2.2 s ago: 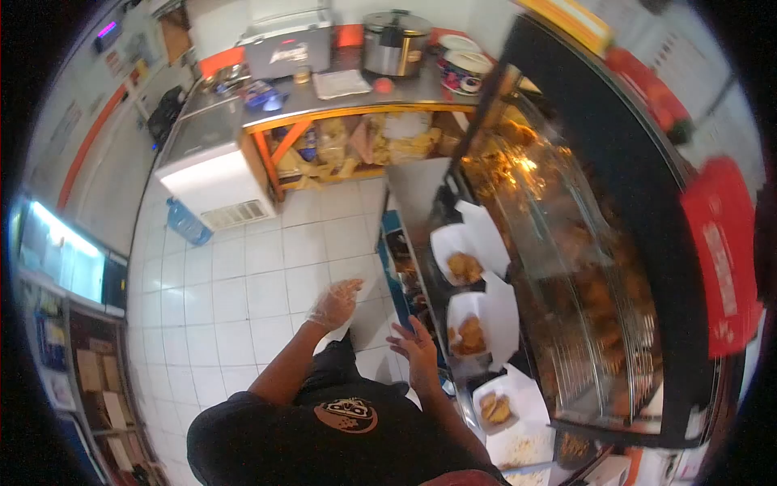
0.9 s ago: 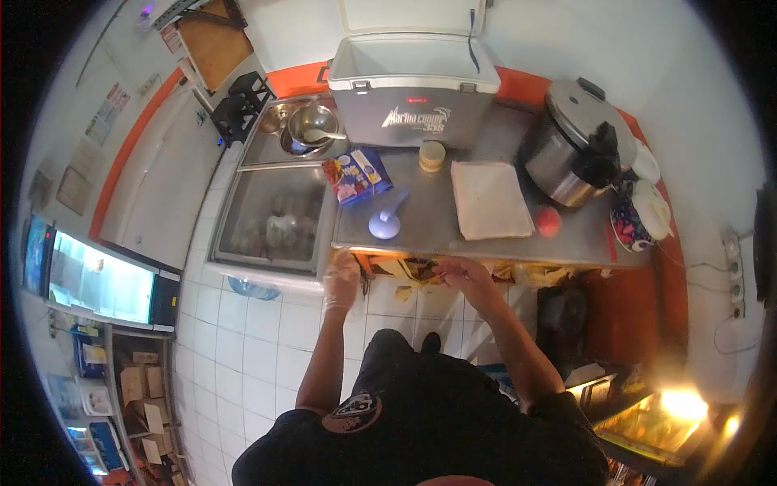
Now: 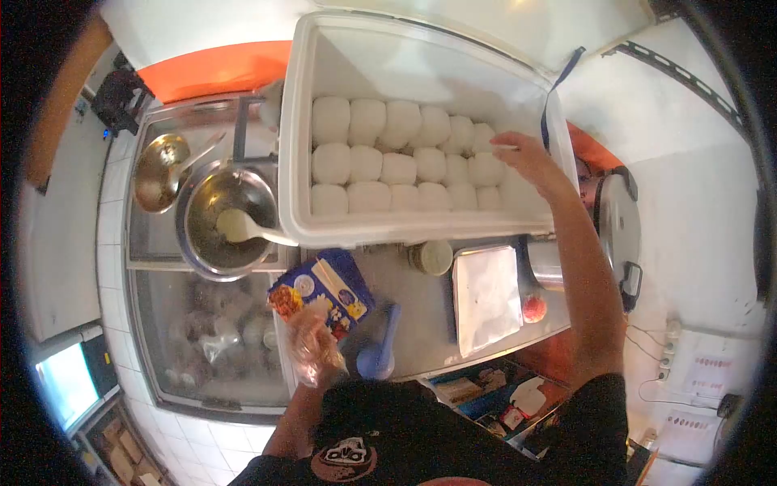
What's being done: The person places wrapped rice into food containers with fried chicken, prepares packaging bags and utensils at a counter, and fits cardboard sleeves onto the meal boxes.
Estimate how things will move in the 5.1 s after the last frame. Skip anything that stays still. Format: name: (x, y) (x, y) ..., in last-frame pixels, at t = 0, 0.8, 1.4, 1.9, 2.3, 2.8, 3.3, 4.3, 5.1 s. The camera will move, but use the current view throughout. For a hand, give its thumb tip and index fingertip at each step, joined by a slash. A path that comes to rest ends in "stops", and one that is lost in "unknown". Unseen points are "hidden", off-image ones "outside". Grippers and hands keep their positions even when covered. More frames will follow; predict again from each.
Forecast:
white wrapped rice portion: (487, 169) (464, 146) (291, 324) (306, 323) (304, 319) (312, 319) (434, 410) outside outside
white wrapped rice portion: (402, 123) (402, 123) (394, 131) (370, 125) (348, 123) (346, 130) (584, 395) outside outside
white wrapped rice portion: (367, 120) (367, 120) (367, 120) (367, 120) (343, 105) (336, 115) (564, 366) outside outside
left hand: (325, 330)/(315, 315) (349, 310)/(355, 292) (312, 327)/(309, 311) (316, 337)/(308, 317) (317, 332)/(302, 311) (331, 334)/(301, 301) (436, 414)/(437, 387) outside/(513, 485) outside
right hand: (497, 155)/(496, 145) (456, 164)/(460, 131) (375, 128)/(382, 117) (362, 126)/(377, 111) (321, 98)/(326, 88) (325, 140)/(336, 102) (586, 428)/(592, 364) outside outside

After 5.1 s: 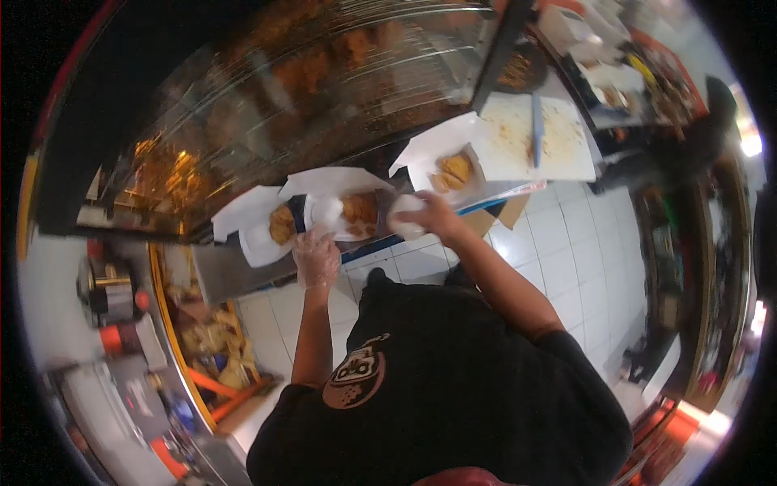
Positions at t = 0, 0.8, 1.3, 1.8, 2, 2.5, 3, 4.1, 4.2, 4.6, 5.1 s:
white wrapped rice portion: (407, 215) (411, 188) stops
left hand: (330, 244)/(331, 236) (416, 236)/(436, 217) (405, 227)/(426, 218) (290, 182)/(264, 173) (270, 137)/(255, 151) (227, 150)/(219, 149) (204, 169)/(174, 187) (595, 250)/(605, 250) (568, 242)/(579, 267) (508, 245)/(515, 265) (553, 226)/(564, 238)
right hand: (398, 220)/(408, 205) (438, 222)/(436, 221) (433, 220)/(431, 223) (565, 159)/(555, 150) (568, 102)/(561, 96) (504, 111)/(507, 104) (562, 203)/(563, 200) (654, 337)/(643, 305) (652, 338)/(637, 311) (648, 306)/(628, 280) (610, 234)/(591, 198)

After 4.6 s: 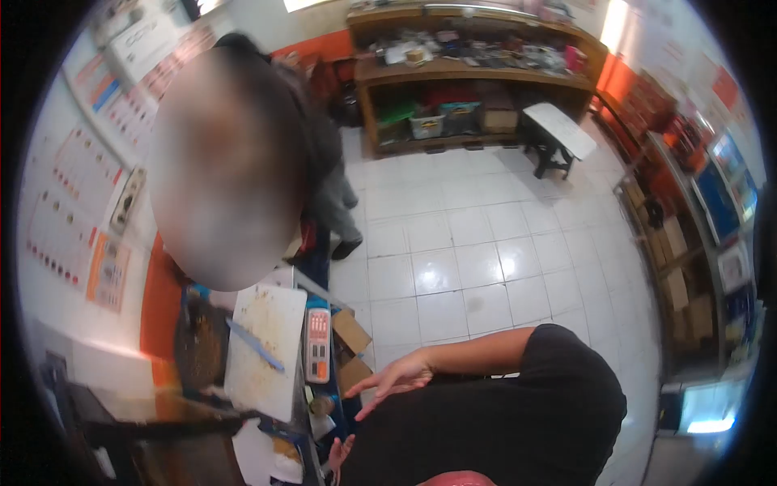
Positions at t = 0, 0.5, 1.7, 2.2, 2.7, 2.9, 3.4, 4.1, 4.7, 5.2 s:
white paper order slip: hidden hidden (103, 455) outside (279, 471) (281, 478) (286, 468) (287, 460) stops
left hand: (333, 435)/(353, 430) (292, 449)/(313, 424) outside outside outside outside outside/(282, 484) outside outside (296, 409)/(281, 400)
right hand: (372, 391)/(348, 394) (274, 457)/(256, 447) unknown

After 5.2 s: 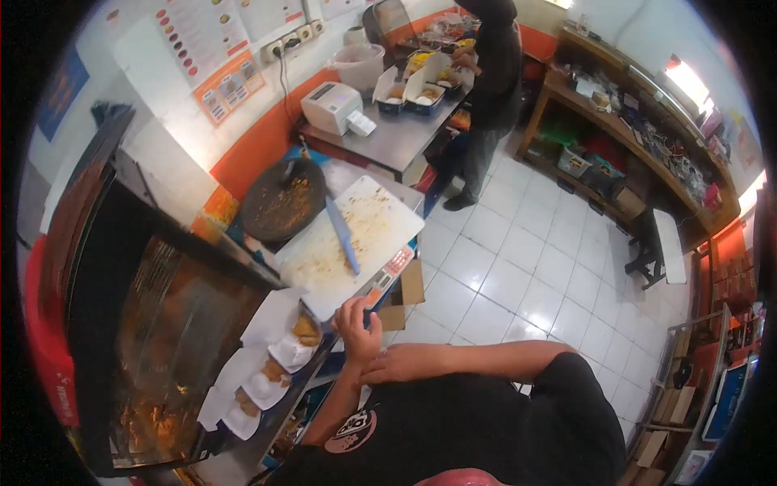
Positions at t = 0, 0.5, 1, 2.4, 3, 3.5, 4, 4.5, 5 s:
small brown cardboard box: (600, 100) (600, 100) (600, 100) (600, 100) (600, 100) (600, 100) (602, 96) (597, 108) (620, 120)
white box with yellow print: hidden hidden hidden (597, 112) (597, 112) (597, 112) (597, 112) (605, 117) (613, 122)
left hand: (373, 317)/(368, 299) (462, 266)/(463, 256) (525, 167)/(528, 162) (601, 121)/(603, 125) (624, 124)/(624, 125) (648, 136)/(649, 139) (620, 93)/(620, 95) (603, 95)/(599, 100) (620, 109)/(610, 111)
right hand: (389, 378)/(363, 380) (523, 300)/(503, 285) (555, 188)/(537, 179) (621, 140)/(615, 142) (634, 132)/(634, 134) (655, 147)/(653, 147) (649, 123)/(648, 124) (609, 98)/(603, 103) (626, 111)/(623, 118)

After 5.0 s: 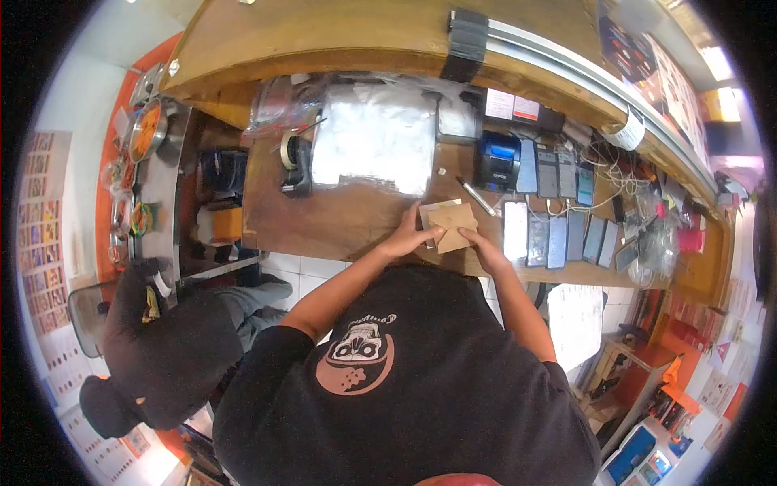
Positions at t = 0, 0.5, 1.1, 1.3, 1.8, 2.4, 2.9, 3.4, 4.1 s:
small brown cardboard box: (450, 226) (438, 226) (402, 216) stops
white box with yellow print: (442, 205) (446, 205) (473, 205) (444, 212) (325, 276) (288, 323) (281, 314) (267, 323) (277, 310)
left hand: (438, 229)/(419, 204) (437, 235)/(432, 204) (397, 222)/(377, 193) (420, 232)/(402, 184) (304, 268)/(302, 260) (264, 321)/(263, 320) (256, 308)/(255, 305) (245, 313)/(254, 300) (250, 311)/(259, 296)
right hand: (461, 231)/(460, 222) (463, 219)/(456, 212) (485, 220)/(503, 201) (454, 230)/(471, 203) (315, 221)/(314, 216) (288, 169)/(304, 165) (289, 210)/(291, 210) (251, 289)/(250, 285) (289, 305)/(302, 295)

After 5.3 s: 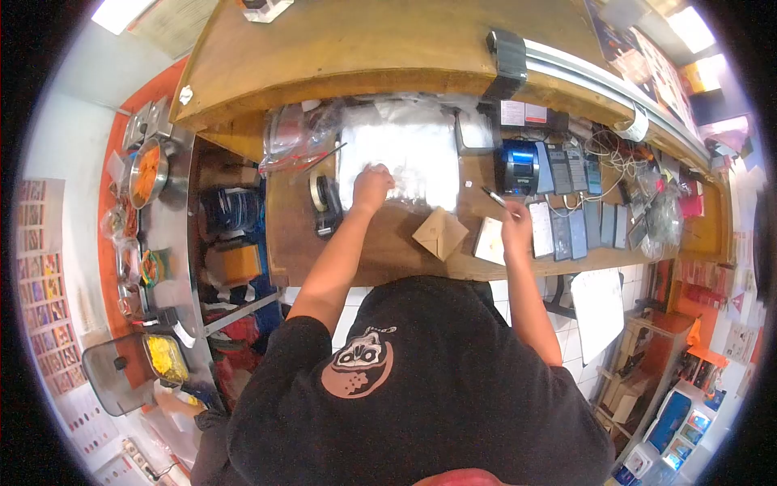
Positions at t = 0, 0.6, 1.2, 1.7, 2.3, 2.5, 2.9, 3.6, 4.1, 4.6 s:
clear plastic bag: (401, 164) (394, 153) (380, 254) (463, 248) (556, 258) (579, 257) (617, 280) (571, 280) (595, 274) (570, 260)
left hand: (391, 185)/(393, 182) (374, 180)/(373, 178) (399, 229)/(396, 216) (359, 259)/(392, 244) (433, 235)/(435, 238) (503, 251)/(504, 255) (618, 277)/(614, 271) (529, 265)/(529, 258) (561, 299)/(565, 286) (543, 289)/(539, 292)
right hand: (505, 212)/(507, 205) (401, 179)/(405, 176) (456, 175)/(438, 183) (573, 207)/(559, 210) (641, 246)/(634, 247) (646, 234)/(638, 232) (661, 275)/(654, 271) (612, 286)/(617, 273) (636, 251)/(634, 263) (621, 263)/(622, 250)

